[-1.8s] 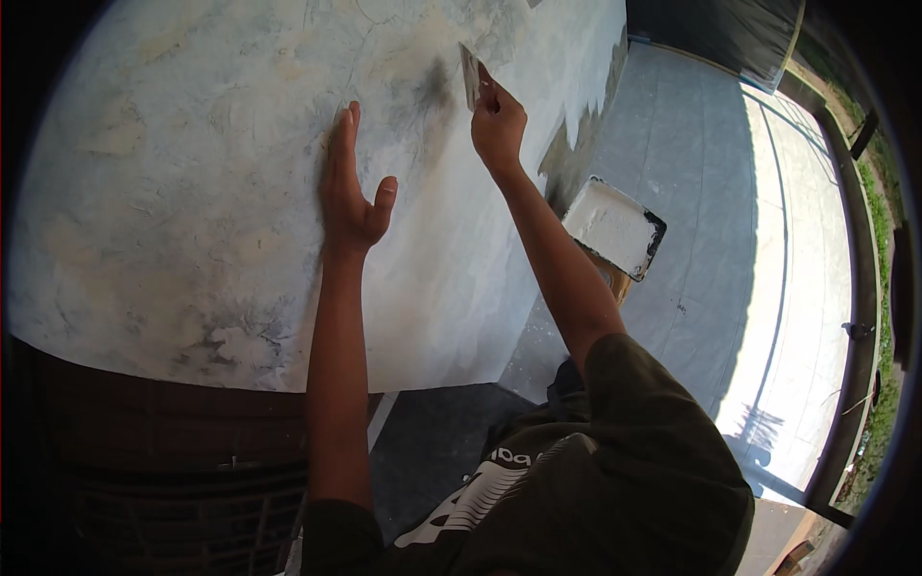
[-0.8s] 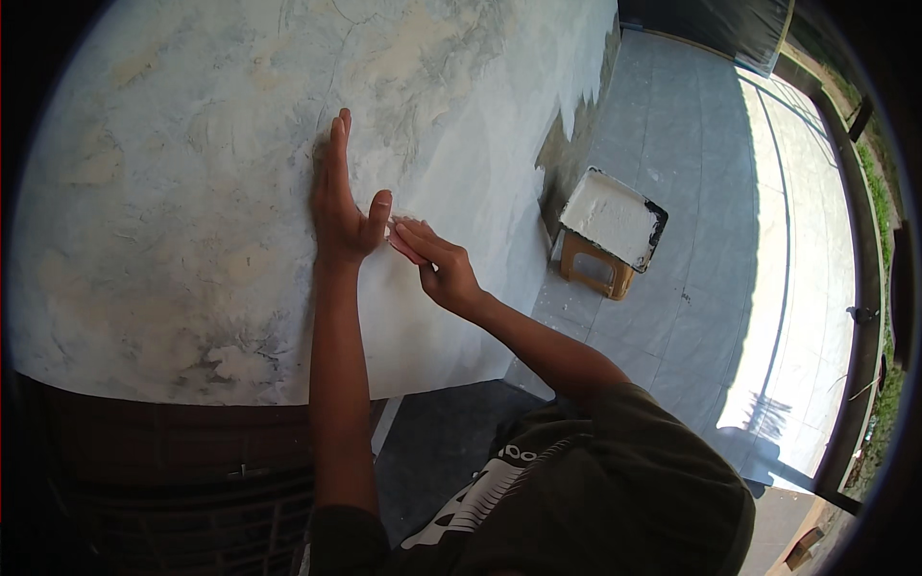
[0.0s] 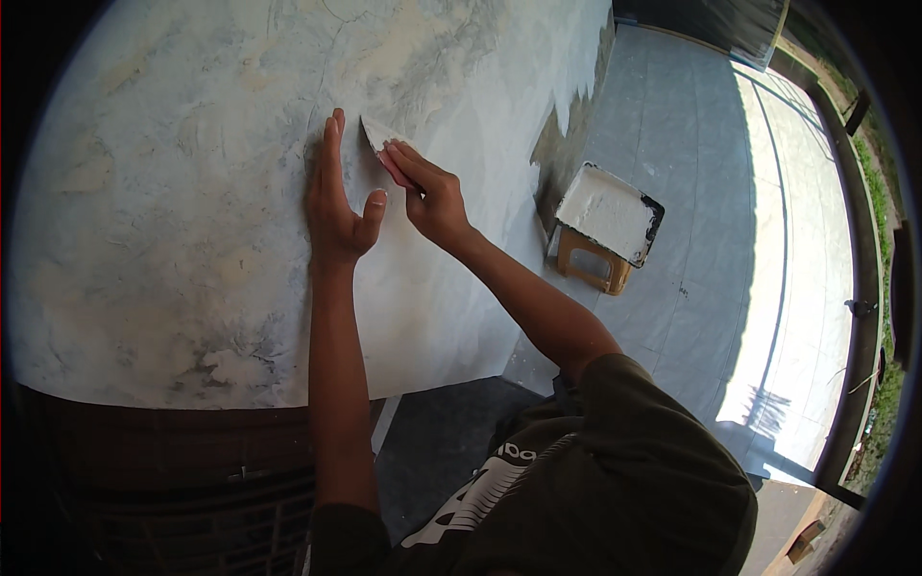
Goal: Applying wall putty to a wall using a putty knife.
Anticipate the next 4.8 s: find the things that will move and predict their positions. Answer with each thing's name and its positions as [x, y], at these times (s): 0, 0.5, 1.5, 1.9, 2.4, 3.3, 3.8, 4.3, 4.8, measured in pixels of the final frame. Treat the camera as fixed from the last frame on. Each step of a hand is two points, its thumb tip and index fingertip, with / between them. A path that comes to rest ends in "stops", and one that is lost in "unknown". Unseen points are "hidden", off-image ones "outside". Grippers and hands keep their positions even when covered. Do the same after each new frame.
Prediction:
putty knife with red handle: [382, 148] [393, 125] [386, 154] [460, 118] [444, 250] [400, 182] [375, 211] [470, 106] [399, 169]
right hand: [411, 181]/[391, 149] [411, 175]/[400, 131] [403, 198]/[394, 154] [448, 162]/[447, 124] [461, 270]/[446, 252] [434, 212]/[421, 179] [406, 243]/[385, 204] [469, 137]/[470, 107] [428, 204]/[413, 166]

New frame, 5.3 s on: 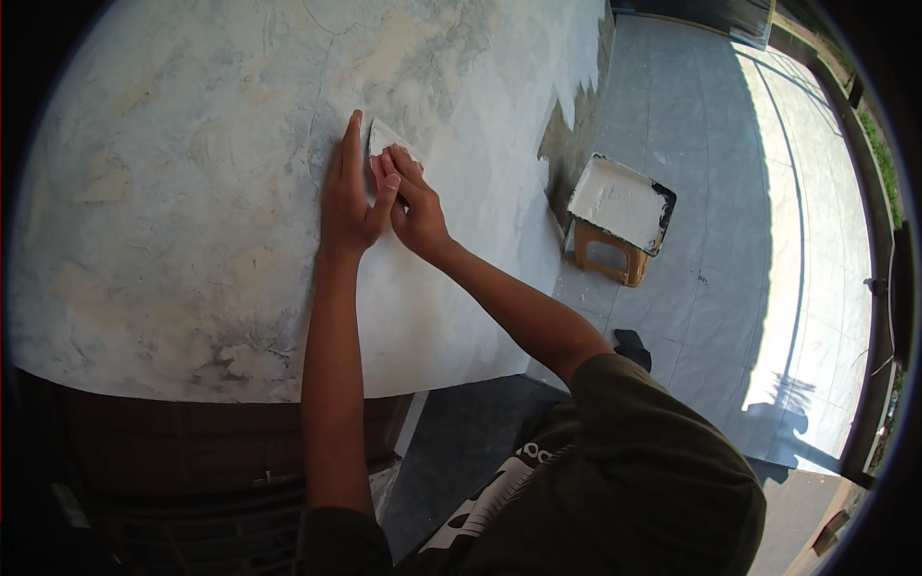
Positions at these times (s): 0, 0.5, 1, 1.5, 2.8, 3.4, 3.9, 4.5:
putty knife with red handle: [383, 148] [483, 172] [426, 82] [477, 143] [460, 74] [396, 108] [383, 152] [435, 79]
right hand: [404, 196]/[389, 157] [493, 186]/[487, 163] [434, 121]/[430, 84] [483, 160]/[476, 140] [457, 104]/[454, 81] [408, 152]/[399, 98] [383, 196]/[377, 154] [434, 109]/[435, 72]

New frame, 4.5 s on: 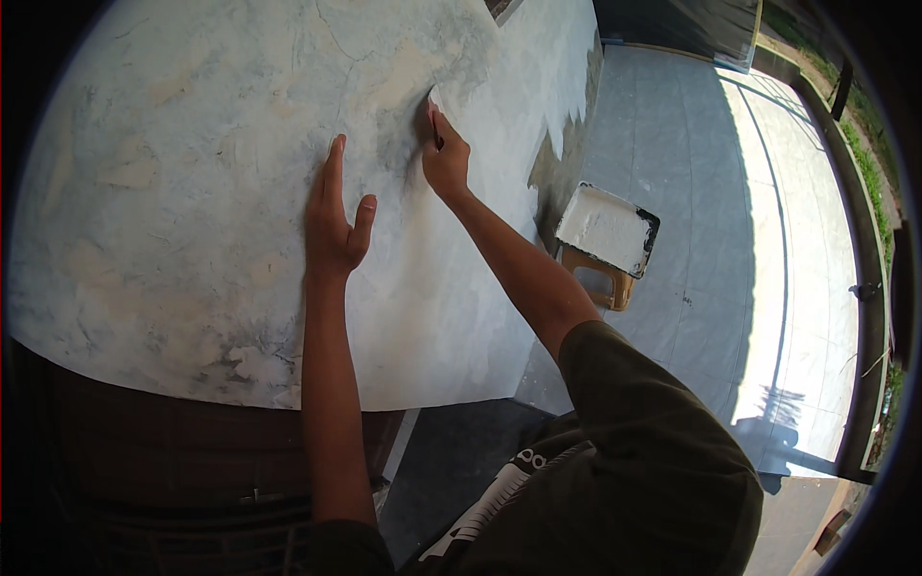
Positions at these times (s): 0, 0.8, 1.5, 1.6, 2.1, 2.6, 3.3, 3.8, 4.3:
putty knife with red handle: [434, 111] [460, 121] [438, 205] [459, 164] [401, 263] [460, 124] [462, 158] [384, 221] [437, 107]
right hand: [431, 139]/[434, 104] [463, 148]/[462, 124] [454, 231]/[445, 202] [460, 194]/[456, 165] [424, 287]/[409, 258] [459, 148]/[458, 120] [459, 187]/[463, 158] [418, 254]/[406, 224] [442, 148]/[439, 117]

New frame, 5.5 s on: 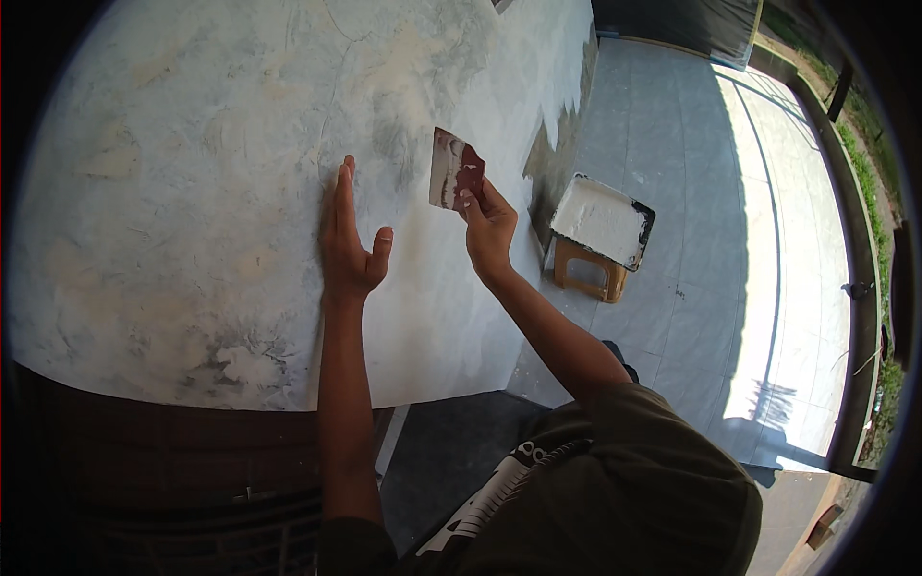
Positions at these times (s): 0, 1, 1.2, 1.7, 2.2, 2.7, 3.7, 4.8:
putty knife with red handle: [455, 171] [452, 155] [419, 105] [450, 201] [347, 135] [422, 120] [399, 93] [426, 198]
left hand: [391, 223]/[343, 163] [377, 210]/[341, 153] [382, 210]/[346, 153] [375, 209]/[333, 151] [343, 171]/[311, 113] [332, 172]/[302, 112] [343, 171]/[310, 114] [334, 178]/[303, 116]
right hand: [463, 191]/[467, 168] [454, 180]/[450, 162] [419, 149]/[416, 115] [459, 220]/[457, 205] [365, 177]/[355, 137] [418, 155]/[418, 120] [409, 121]/[400, 92] [430, 224]/[425, 202]

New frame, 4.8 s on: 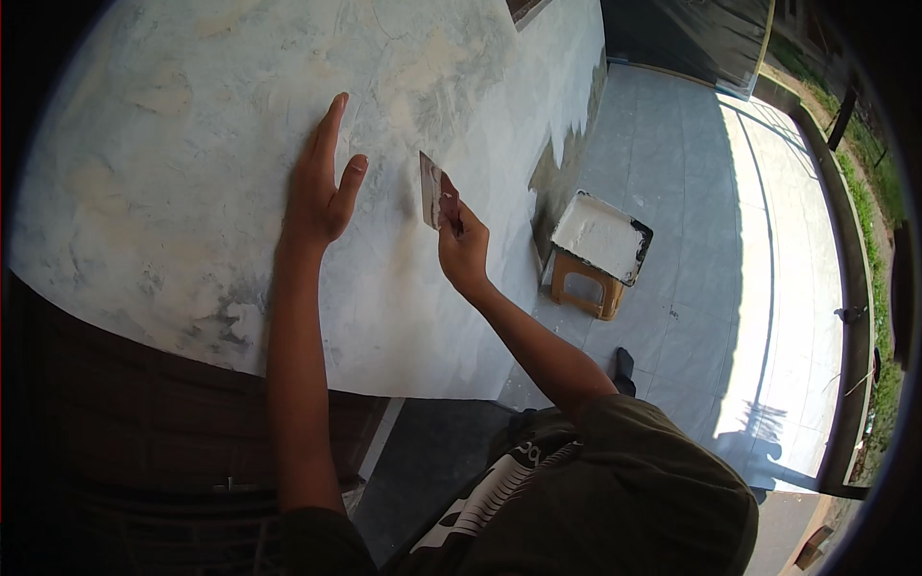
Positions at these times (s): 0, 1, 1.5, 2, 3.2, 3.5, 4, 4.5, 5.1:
putty knife with red handle: [436, 193] [358, 134] [434, 180] [404, 251] [462, 137] [357, 203] [445, 149] [366, 220] [373, 237]
left hand: [362, 154]/[338, 99] [341, 153]/[319, 95] [311, 137]/[308, 94] [327, 146]/[316, 101] [370, 205]/[332, 137] [355, 215]/[316, 145] [362, 215]/[322, 144] [361, 211]/[322, 140] [372, 231]/[327, 166]
right hand: [439, 218]/[436, 197] [357, 187]/[355, 140] [436, 207]/[432, 177] [419, 273]/[410, 243] [458, 174]/[455, 139] [388, 243]/[370, 201] [448, 179]/[448, 145] [386, 264]/[368, 221] [403, 264]/[388, 230]

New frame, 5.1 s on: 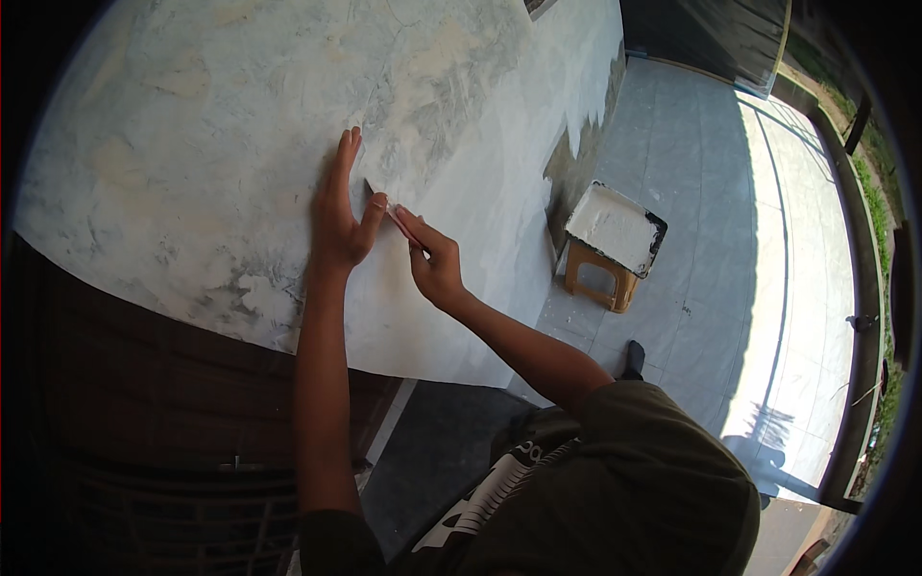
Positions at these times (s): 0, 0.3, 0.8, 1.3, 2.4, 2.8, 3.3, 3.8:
putty knife with red handle: [392, 210] [459, 218] [442, 119] [446, 205] [390, 119] [439, 173] [423, 244] [468, 161]
left hand: [390, 200]/[349, 137] [391, 232]/[348, 164] [400, 244]/[359, 171] [396, 249]/[352, 172] [394, 248]/[353, 171] [381, 250]/[323, 177] [386, 250]/[335, 173] [401, 230]/[363, 159]
right hand: [420, 238]/[407, 204] [466, 235]/[463, 219] [447, 156]/[446, 117] [447, 225]/[440, 205] [401, 159]/[397, 119] [444, 209]/[441, 178] [434, 266]/[423, 238] [465, 181]/[460, 158]

